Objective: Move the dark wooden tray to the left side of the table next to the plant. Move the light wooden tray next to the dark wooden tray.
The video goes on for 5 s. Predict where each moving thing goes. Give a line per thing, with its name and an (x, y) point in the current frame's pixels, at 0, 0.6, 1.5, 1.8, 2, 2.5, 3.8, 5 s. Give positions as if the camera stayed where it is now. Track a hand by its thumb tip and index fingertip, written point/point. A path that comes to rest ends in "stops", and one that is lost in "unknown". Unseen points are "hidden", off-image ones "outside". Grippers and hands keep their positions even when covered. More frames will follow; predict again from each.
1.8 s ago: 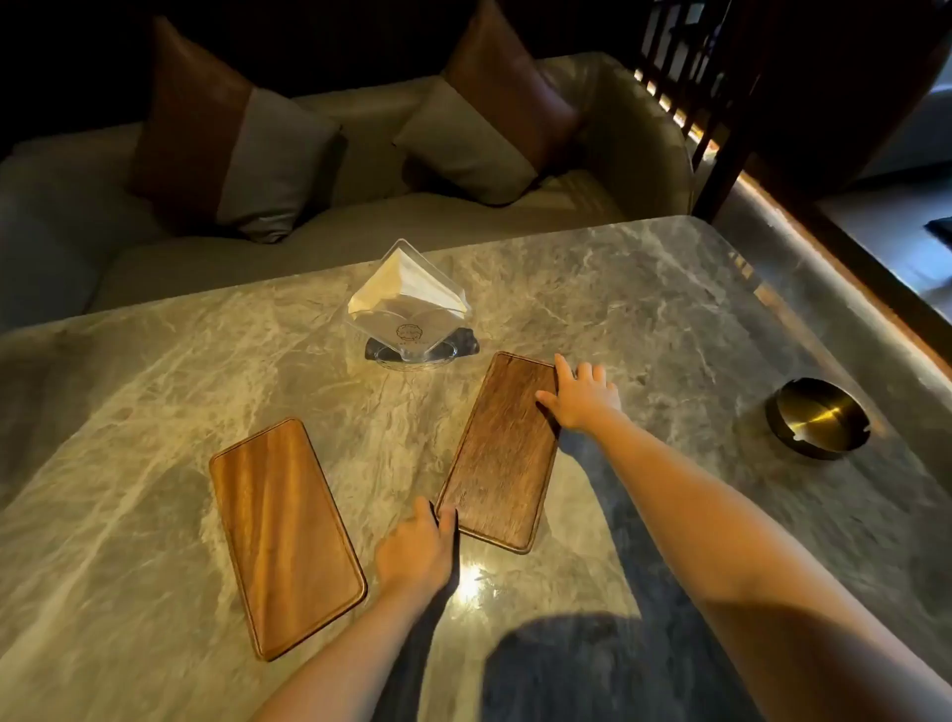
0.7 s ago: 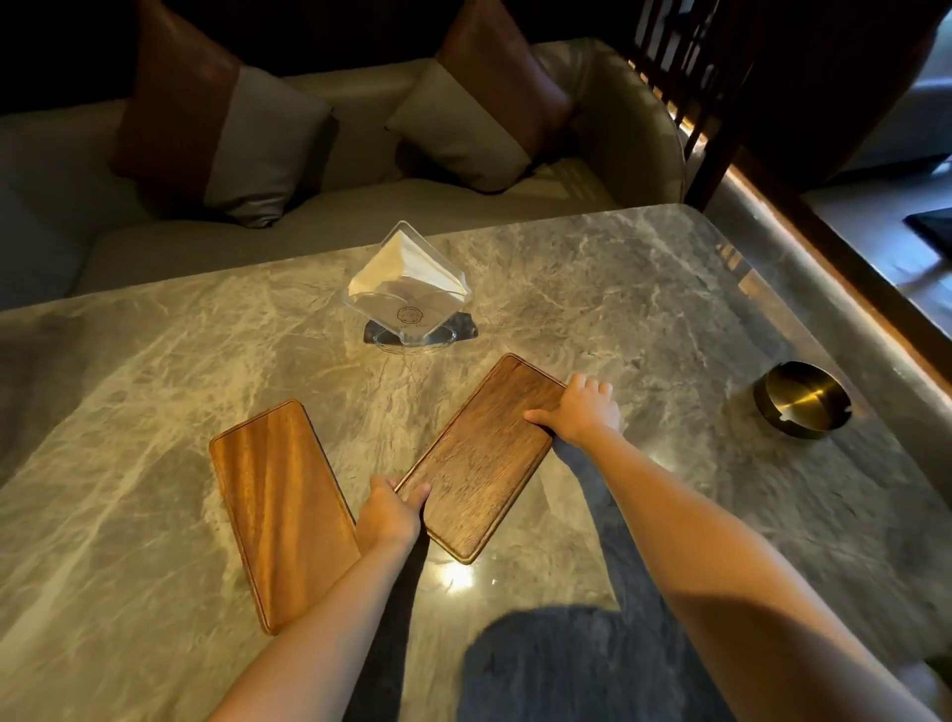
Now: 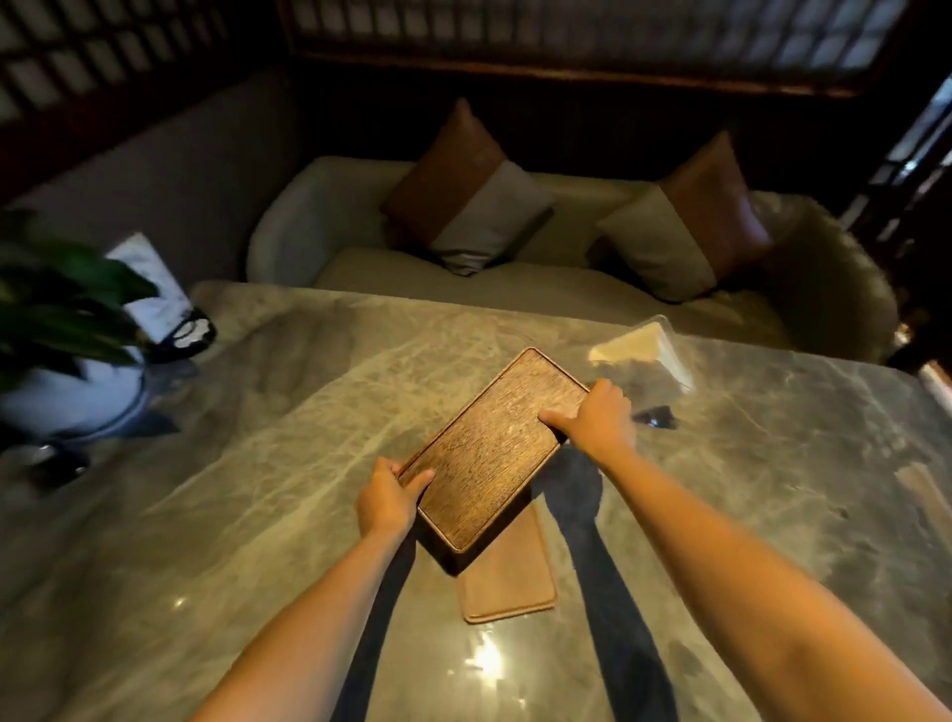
dark wooden tray: (494, 448) (235, 439) (172, 437) (167, 434) (166, 431) stops
light wooden tray: (503, 558) (503, 558) (503, 558) (503, 558) (503, 558) (503, 558) (497, 522) (486, 500)
left hand: (432, 467)/(404, 476) (173, 478)/(148, 500) (114, 469)/(87, 493) (108, 463)/(74, 485) (113, 465)/(75, 478) (151, 460)/(122, 462) (485, 558)/(447, 546) (490, 599)/(443, 555)
right hand: (537, 410)/(591, 394) (261, 393)/(316, 375) (204, 392)/(250, 359) (205, 392)/(248, 361) (208, 390)/(251, 361) (209, 365)/(241, 326) (492, 438)/(507, 409) (492, 425)/(515, 404)

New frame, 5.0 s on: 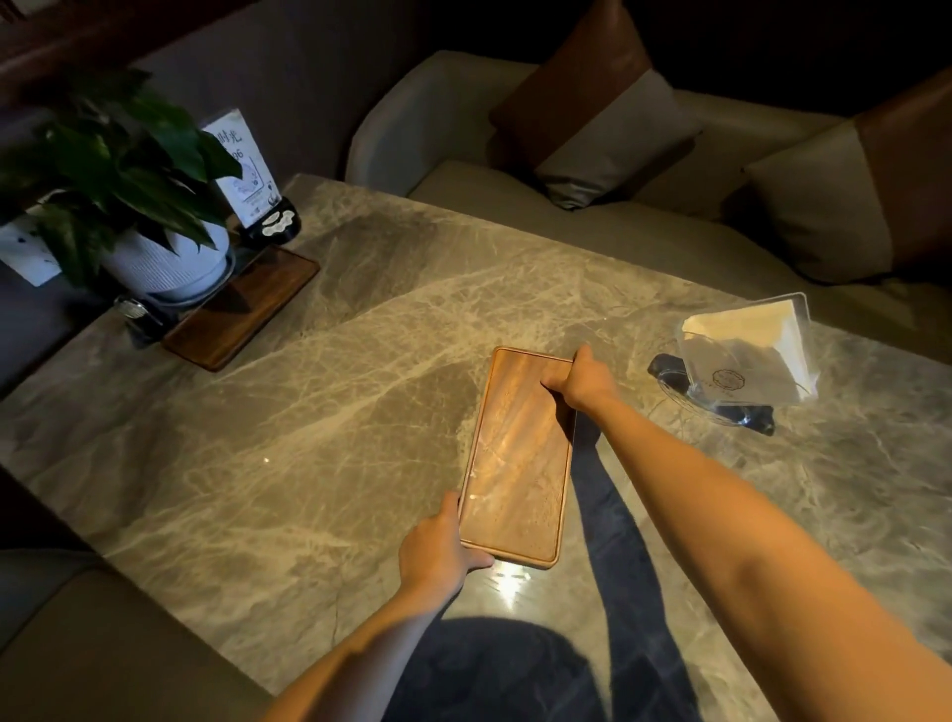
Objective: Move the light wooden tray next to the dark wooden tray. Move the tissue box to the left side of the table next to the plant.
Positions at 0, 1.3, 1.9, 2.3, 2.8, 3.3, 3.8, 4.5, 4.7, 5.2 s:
light wooden tray: (519, 456) (320, 355) (325, 354) (322, 354) (336, 318) stops
clear acrylic tissue holder: (742, 362) (742, 362) (742, 362) (742, 362) (742, 362) (742, 362) (742, 362) (728, 373) (694, 379) (471, 293)
left hand: (497, 556)/(461, 498) (240, 401)/(242, 356) (243, 390)/(256, 332) (234, 383)/(254, 339) (307, 309)/(310, 276) (544, 312)/(551, 259) (723, 359)/(731, 283) (698, 371)/(727, 308) (665, 379)/(689, 317) (439, 308)/(439, 230)
right hand: (545, 378)/(578, 362) (330, 307)/(375, 290) (336, 307)/(378, 290) (333, 300)/(374, 291) (368, 264)/(403, 239) (595, 278)/(647, 224) (772, 362)/(844, 312) (761, 392)/(791, 353) (727, 398)/(746, 363) (493, 304)/(516, 245)

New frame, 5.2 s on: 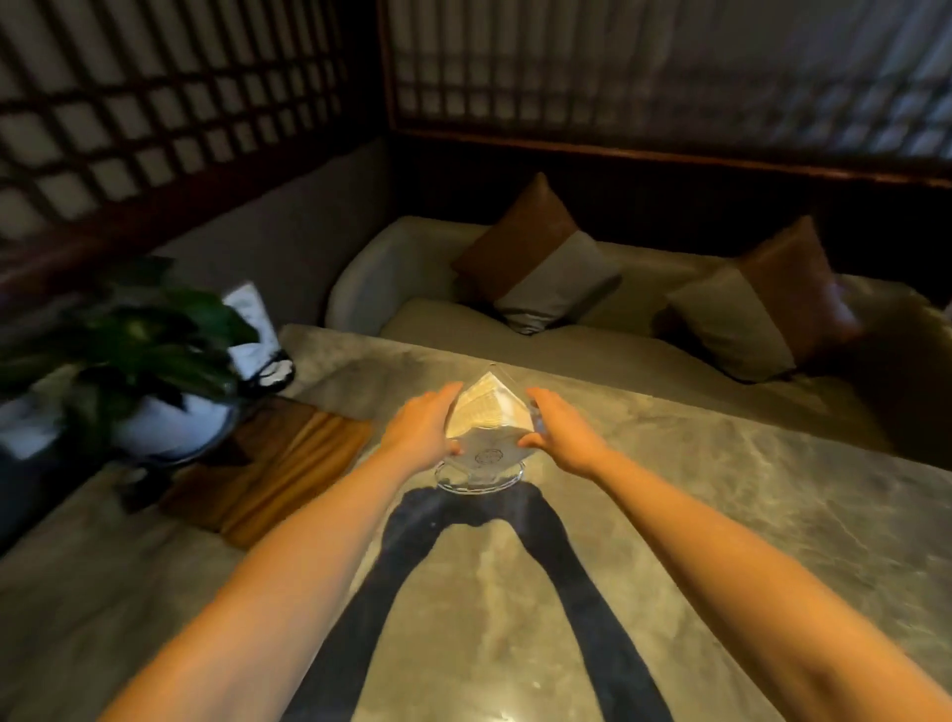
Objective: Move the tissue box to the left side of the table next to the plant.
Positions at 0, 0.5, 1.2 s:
clear acrylic tissue holder: (488, 432) (166, 456) (13, 541)
left hand: (466, 451)/(459, 382) (118, 498)/(92, 415) outside
right hand: (514, 443)/(523, 389) (193, 461)/(201, 404) (43, 524)/(34, 480)

